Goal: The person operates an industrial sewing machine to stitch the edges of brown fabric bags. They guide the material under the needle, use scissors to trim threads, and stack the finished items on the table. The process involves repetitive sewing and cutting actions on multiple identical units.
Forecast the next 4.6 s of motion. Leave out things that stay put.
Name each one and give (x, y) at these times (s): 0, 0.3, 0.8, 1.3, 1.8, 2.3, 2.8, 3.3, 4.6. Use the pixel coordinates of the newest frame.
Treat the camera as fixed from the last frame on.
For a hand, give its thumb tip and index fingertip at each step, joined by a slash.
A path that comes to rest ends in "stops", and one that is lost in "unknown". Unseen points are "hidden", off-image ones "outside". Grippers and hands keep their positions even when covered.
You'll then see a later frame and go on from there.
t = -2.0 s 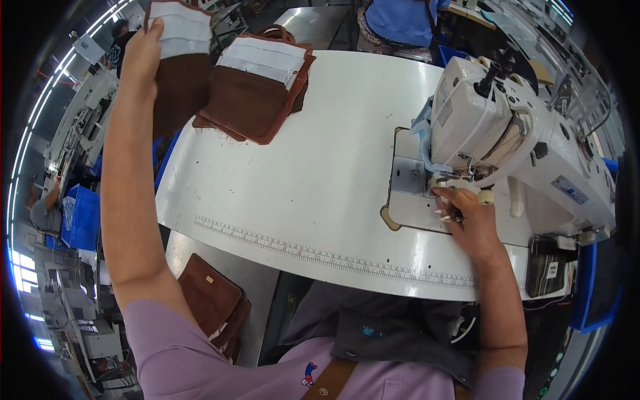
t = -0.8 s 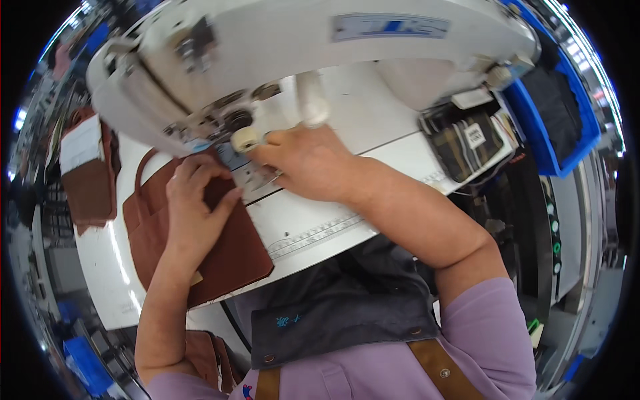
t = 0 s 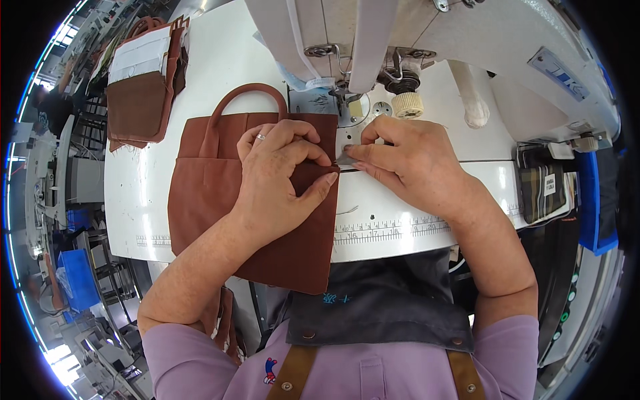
brown fabric bag with handle: (254, 198) (255, 198) (255, 201) (266, 200) (266, 196) (262, 188) (261, 190) (261, 188) (265, 185)
thread snips: (352, 160) (354, 159) (351, 126) (325, 130) (318, 144) (351, 129) (376, 165) (375, 143) (362, 142)
left hand: (322, 180)/(318, 166) (320, 178)/(314, 168) (321, 188)/(312, 176) (313, 187)/(302, 176) (313, 177)/(307, 168) (323, 156)/(318, 151) (328, 156)/(321, 153) (326, 152)/(319, 144) (327, 169)/(330, 143)
right hand: (363, 166)/(360, 155) (362, 168)/(357, 156) (328, 156)/(338, 169) (306, 162)/(322, 159) (331, 159)/(339, 145) (346, 142)/(348, 129) (378, 156)/(352, 147) (366, 156)/(355, 133) (372, 150)/(372, 139)

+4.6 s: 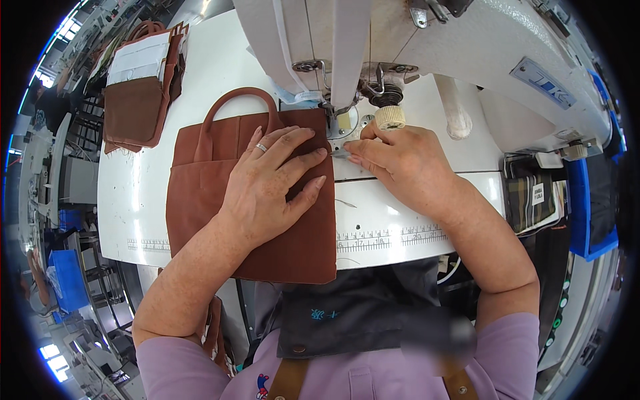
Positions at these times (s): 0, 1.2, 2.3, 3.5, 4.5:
brown fabric bag with handle: (254, 194) (255, 165) (255, 158) (256, 158) (262, 163)
thread snips: (350, 154) hidden (412, 97) (378, 120) (349, 141)
left hand: (315, 180)/(318, 154) (319, 137)/(320, 114) (317, 131)/(317, 109) (312, 126)/(310, 107) (305, 226)/(319, 183)
right hand: (359, 161)/(360, 150) (353, 123)/(358, 116) (384, 82)/(375, 91) (353, 122)/(373, 119) (348, 147)/(358, 135)

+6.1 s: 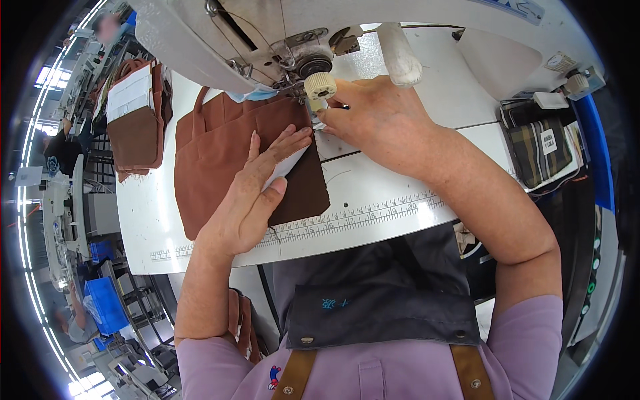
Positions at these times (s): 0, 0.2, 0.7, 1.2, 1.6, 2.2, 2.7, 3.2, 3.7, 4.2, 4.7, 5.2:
brown fabric bag with handle: (248, 163) (248, 162) (247, 162) (247, 161) (245, 160) (244, 160) (243, 161) (244, 162) (243, 160) (242, 154) (236, 130) (234, 130)
thread snips: (328, 118) (328, 118) (349, 117) (350, 146) (353, 149) (351, 154) (350, 153) (350, 154) (351, 155) (351, 152) (346, 133) (356, 160)
left hand: (288, 184)/(304, 138) (276, 182)/(296, 137) (310, 198)/(312, 143) (313, 222)/(325, 199) (314, 219)/(319, 206) (312, 203)/(321, 188) (313, 212)/(316, 203) (312, 217)/(314, 212) (315, 197)/(310, 156) (318, 185)/(310, 138) (309, 152)/(300, 114) (306, 170)/(308, 156)
right hand: (342, 123)/(340, 119) (343, 124)/(341, 120) (347, 121)/(337, 103) (339, 138)/(326, 133) (341, 140)/(329, 134) (346, 142)/(331, 136) (343, 142)/(327, 133) (343, 144)/(326, 132) (343, 147)/(329, 136) (347, 141)/(327, 129) (343, 122)/(319, 108) (341, 151)/(330, 143)

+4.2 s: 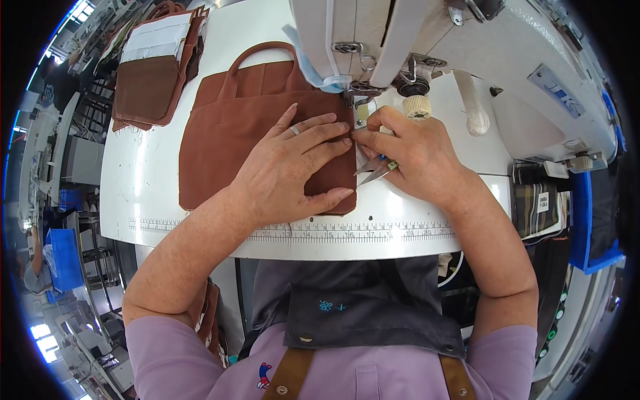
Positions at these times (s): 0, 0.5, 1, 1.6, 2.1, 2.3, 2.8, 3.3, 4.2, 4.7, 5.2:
brown fabric bag with handle: (268, 137) (268, 111) (270, 110) (271, 111) (268, 111) (267, 108) (266, 82) (263, 78) (258, 168) (265, 173) (272, 174)
thread snips: (378, 167) (376, 148) (382, 176) (378, 188) (379, 191) (382, 190) (380, 148) (380, 140) (373, 147) (356, 143) (364, 142)
left hand: (337, 190)/(344, 143) (336, 155)/(339, 116) (331, 172)/(337, 160) (329, 172)/(334, 166) (324, 175)/(342, 163) (315, 171)/(342, 161) (311, 128)/(340, 119) (310, 118)/(336, 109) (329, 156)/(340, 122) (332, 154)/(332, 116) (339, 160)/(337, 111)
right hand: (376, 156)/(363, 139) (375, 137)/(358, 116) (369, 163)/(363, 153) (366, 172)/(363, 162) (370, 178)/(364, 168) (368, 177)/(363, 166) (368, 141)/(359, 123) (370, 134)/(363, 117) (368, 137)/(360, 123) (361, 139)/(359, 123) (364, 139)/(366, 122)

